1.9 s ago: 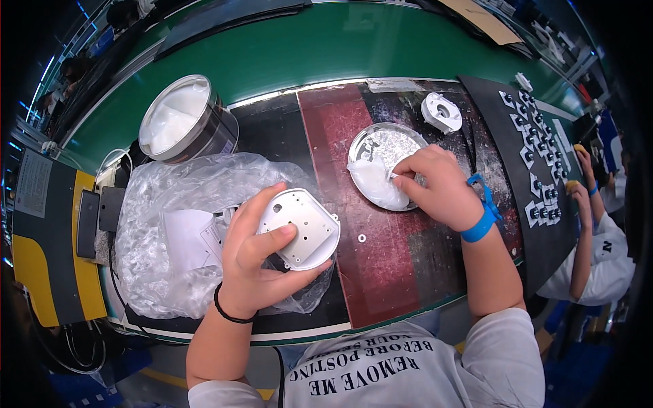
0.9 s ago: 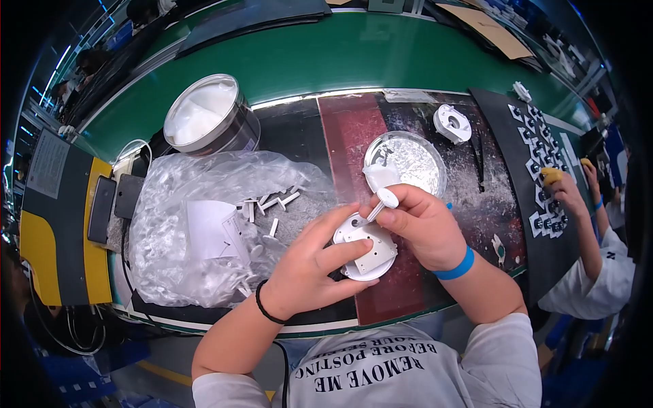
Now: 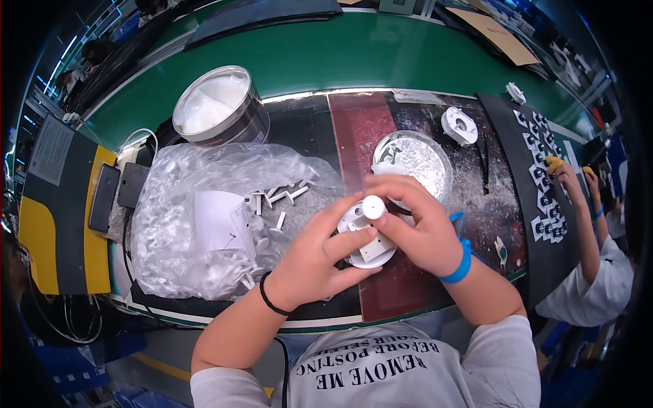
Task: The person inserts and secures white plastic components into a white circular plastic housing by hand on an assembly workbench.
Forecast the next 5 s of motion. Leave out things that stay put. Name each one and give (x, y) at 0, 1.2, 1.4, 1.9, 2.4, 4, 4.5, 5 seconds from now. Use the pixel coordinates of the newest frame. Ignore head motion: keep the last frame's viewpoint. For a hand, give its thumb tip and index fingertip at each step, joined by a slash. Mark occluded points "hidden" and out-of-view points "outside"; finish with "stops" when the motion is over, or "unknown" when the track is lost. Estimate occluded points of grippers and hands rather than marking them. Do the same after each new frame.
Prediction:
white circular plastic housing: (367, 235) (351, 62) (158, 109) stops
white circular plastic housing: (459, 126) (459, 126) (459, 126) (478, 107) (374, 234) (378, 239) (360, 240) (370, 248)
white plastic pin with disc head: (373, 208) (351, 47) (328, 45) (328, 45) (328, 45) (328, 45) hidden hidden
square plate with holes: hidden hidden hidden hidden hidden (414, 226) (362, 229) (366, 248)
left hand: (372, 270)/(376, 231) (352, 229)/(345, 192) (348, 232)/(342, 193) (345, 231)/(341, 193) (369, 263)/(377, 225) (368, 260)/(343, 191) (363, 263)/(363, 231) (367, 274)/(377, 247)
right hand: (383, 223)/(375, 190) (376, 59)/(392, 59) (403, 89)/(414, 77) (460, 124)/(465, 114) (381, 228)/(352, 224) (425, 217)/(415, 198) (370, 230)/(372, 205) (374, 241)/(356, 209)

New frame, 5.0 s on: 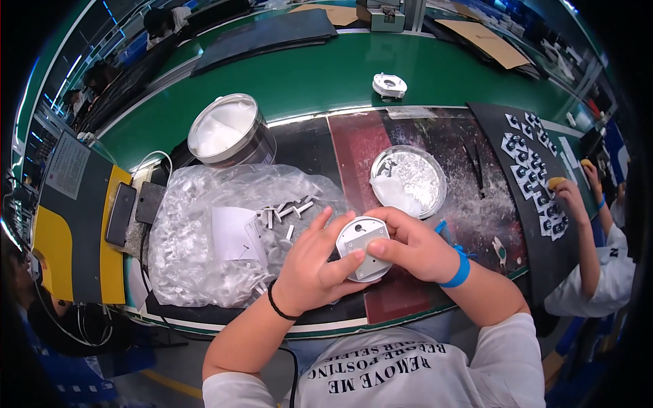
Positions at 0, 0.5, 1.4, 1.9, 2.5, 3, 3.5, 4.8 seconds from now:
white circular plastic housing: (364, 248) (329, 225) (293, 201) (301, 203) (316, 205) (313, 209) hidden (402, 232)
white circular plastic housing: (389, 86) (367, 87) (456, 140) stops
white plastic pin with disc head: hidden hidden hidden hidden (438, 180) (429, 170) (424, 173) (403, 188)
square plate with holes: (365, 253) (329, 226) (292, 198) (299, 199) (318, 199) (327, 199) hidden (411, 228)
left hand: (369, 278)/(373, 249) (356, 256)/(342, 220) (328, 229)/(287, 193) (330, 231)/(288, 194) (326, 241)/(290, 199) (319, 248)/(286, 203) unknown
right hand: (372, 246)/(356, 220) (367, 95)/(370, 73) (399, 169)/(405, 153) (336, 282)/(323, 271) (411, 195)/(414, 184) (411, 178)/(407, 178) (402, 184)/(402, 182) (374, 212)/(357, 209)

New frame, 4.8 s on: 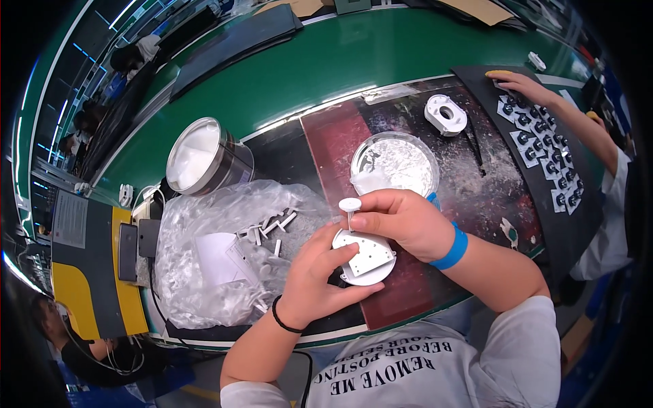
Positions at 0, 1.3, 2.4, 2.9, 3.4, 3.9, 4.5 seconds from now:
white circular plastic housing: (364, 255) (335, 167) (316, 77) stops
white circular plastic housing: (445, 114) (445, 114) (436, 113) (329, 245) (336, 251) (343, 253) (350, 250)
white plastic pin with disc head: (350, 209) (325, 144) (313, 60) stops
square plate with holes: (366, 255) (333, 162) (315, 69) stops
left hand: (375, 286)/(359, 244) (357, 262)/(305, 229) (348, 256)/(331, 224) (352, 269)/(344, 239) (353, 277)/(352, 247) (360, 278)/(359, 247) (367, 274)/(338, 231)
right hand: (353, 219)/(338, 216) (357, 167)/(362, 131) (440, 129)/(438, 122) (415, 206)/(413, 163) (504, 171)/(522, 153) (517, 168)/(528, 159) (498, 186)/(497, 173)

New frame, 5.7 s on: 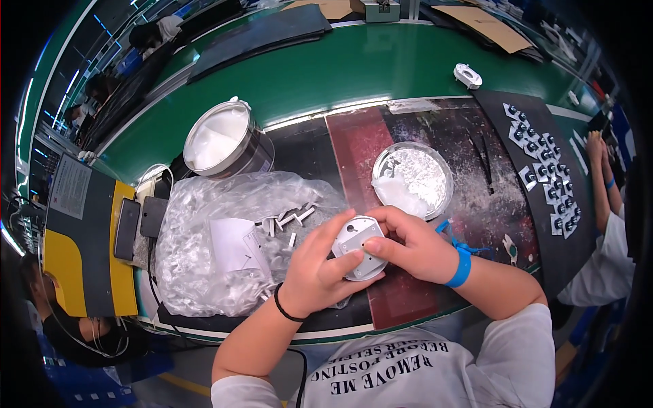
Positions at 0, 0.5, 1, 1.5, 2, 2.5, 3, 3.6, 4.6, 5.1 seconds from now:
white circular plastic housing: (360, 248) (284, 222) (265, 226) (276, 223) (314, 224) (320, 225) (334, 231) (374, 255) (362, 242) (372, 72)
white plastic pin with disc head: hidden hidden hidden hidden (416, 181) (415, 180) (418, 181) (385, 205) (355, 219) (367, 56)
square plate with holes: (361, 252) (281, 223) (261, 225) (274, 222) (313, 222) (320, 224) (336, 230) (377, 254) (363, 245) (369, 66)
left hand: (377, 275)/(371, 247) (326, 244)/(274, 215) (324, 231)/(269, 206) (330, 235)/(278, 207) (341, 251)/(303, 220) (341, 258)/(308, 222) (352, 264)/(327, 226) (387, 286)/(374, 250) (381, 276)/(366, 240) (353, 242)/(330, 199)
right hand: (367, 245)/(361, 222) (357, 240)/(342, 226) (317, 249)/(309, 239) (349, 240)/(339, 230) (420, 186)/(419, 176) (413, 189)/(414, 181) (416, 185)/(411, 186) (386, 216)/(369, 206) (387, 238)/(382, 186) (387, 68)/(397, 68)

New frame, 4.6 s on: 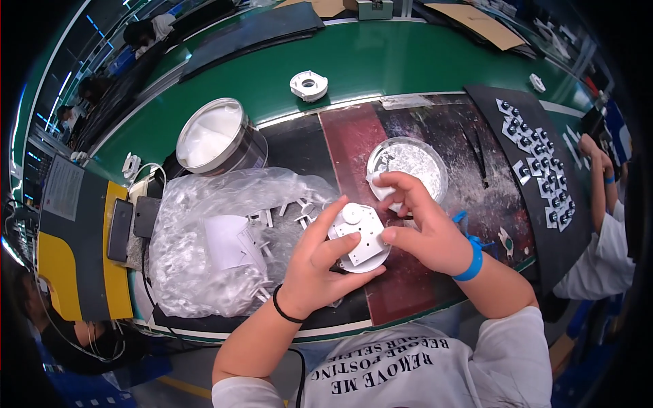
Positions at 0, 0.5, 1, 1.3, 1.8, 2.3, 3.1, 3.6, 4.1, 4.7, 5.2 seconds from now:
white circular plastic housing: (359, 238) (367, 67) (327, 75) stops
white circular plastic housing: (308, 86) (308, 86) (272, 95) (286, 87) (350, 246) (340, 242) (346, 244) (343, 230) (350, 229) (349, 232) (347, 237)
white plastic pin with disc head: (352, 214) (362, 51) (324, 59) (324, 59) (324, 59) (324, 59) (324, 59) (324, 59) (324, 59) (324, 59) hidden
square plate with holes: (360, 241) (364, 62) (326, 68) (326, 68) (326, 68) (326, 68) (326, 68) (326, 68) (326, 68) hidden hidden
square plate with holes: hidden hidden hidden hidden hidden hidden hidden (372, 219) (353, 236) (349, 237) (349, 242)
left hand: (378, 272)/(363, 235) (349, 238)/(325, 194) (344, 234)/(336, 200) (344, 234)/(337, 202) (370, 284)/(365, 242) (359, 273)/(351, 238) (363, 275)/(359, 238) (361, 259)/(325, 209) (358, 257)/(330, 220) (363, 257)/(331, 230) (361, 263)/(347, 236)
right hand: (384, 233)/(378, 182) (381, 64)/(391, 65) (271, 111)/(268, 88) (287, 99)/(282, 74) (390, 288)/(358, 211) (498, 191)/(513, 168) (511, 174)/(516, 162) (384, 208)/(375, 193) (359, 228)/(359, 211) (361, 229)/(370, 216) (363, 230)/(354, 204)

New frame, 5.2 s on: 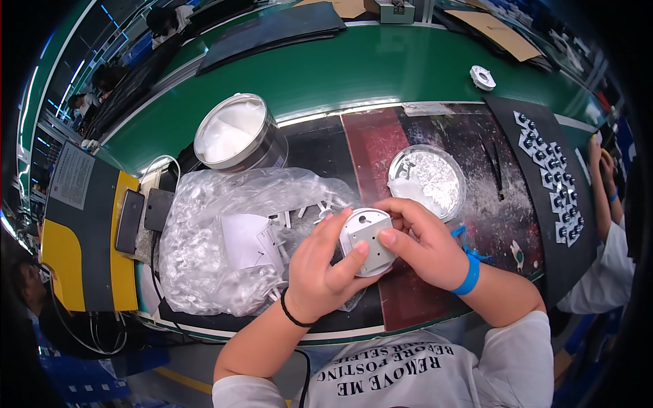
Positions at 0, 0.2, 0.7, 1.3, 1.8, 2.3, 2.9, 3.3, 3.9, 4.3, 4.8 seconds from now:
white circular plastic housing: (367, 242) (367, 241) (367, 243) (366, 241) (365, 241) (363, 240) (339, 218) (315, 196) (315, 208) (324, 219) (327, 225)
white circular plastic housing: (482, 78) (482, 78) (482, 78) (482, 78) (482, 78) (482, 78) (408, 79) (461, 112) stops
white plastic pin with disc head: hidden hidden hidden hidden hidden hidden hidden hidden hidden (434, 179) (425, 190)
square plate with holes: (370, 247) (370, 246) (370, 249) (368, 245) (366, 246) (366, 243) (341, 220) (316, 193) (315, 205) (323, 217) (321, 223)
left hand: (379, 268)/(373, 241) (379, 267)/(372, 240) (378, 267)/(371, 240) (379, 266)/(370, 237) (379, 269)/(365, 233) (374, 265)/(365, 232) (359, 246)/(329, 210) (352, 226)/(298, 188) (347, 234)/(299, 204) (350, 252)/(314, 213) (347, 259)/(313, 213)
right hand: (386, 236)/(377, 209) (384, 238)/(373, 208) (383, 243)/(370, 208) (380, 240)/(369, 211) (377, 238)/(370, 212) (390, 215)/(369, 192) (406, 94)/(414, 80) (449, 121)/(460, 109) (376, 242)/(373, 230) (438, 182)/(439, 173) (433, 195)/(432, 187)

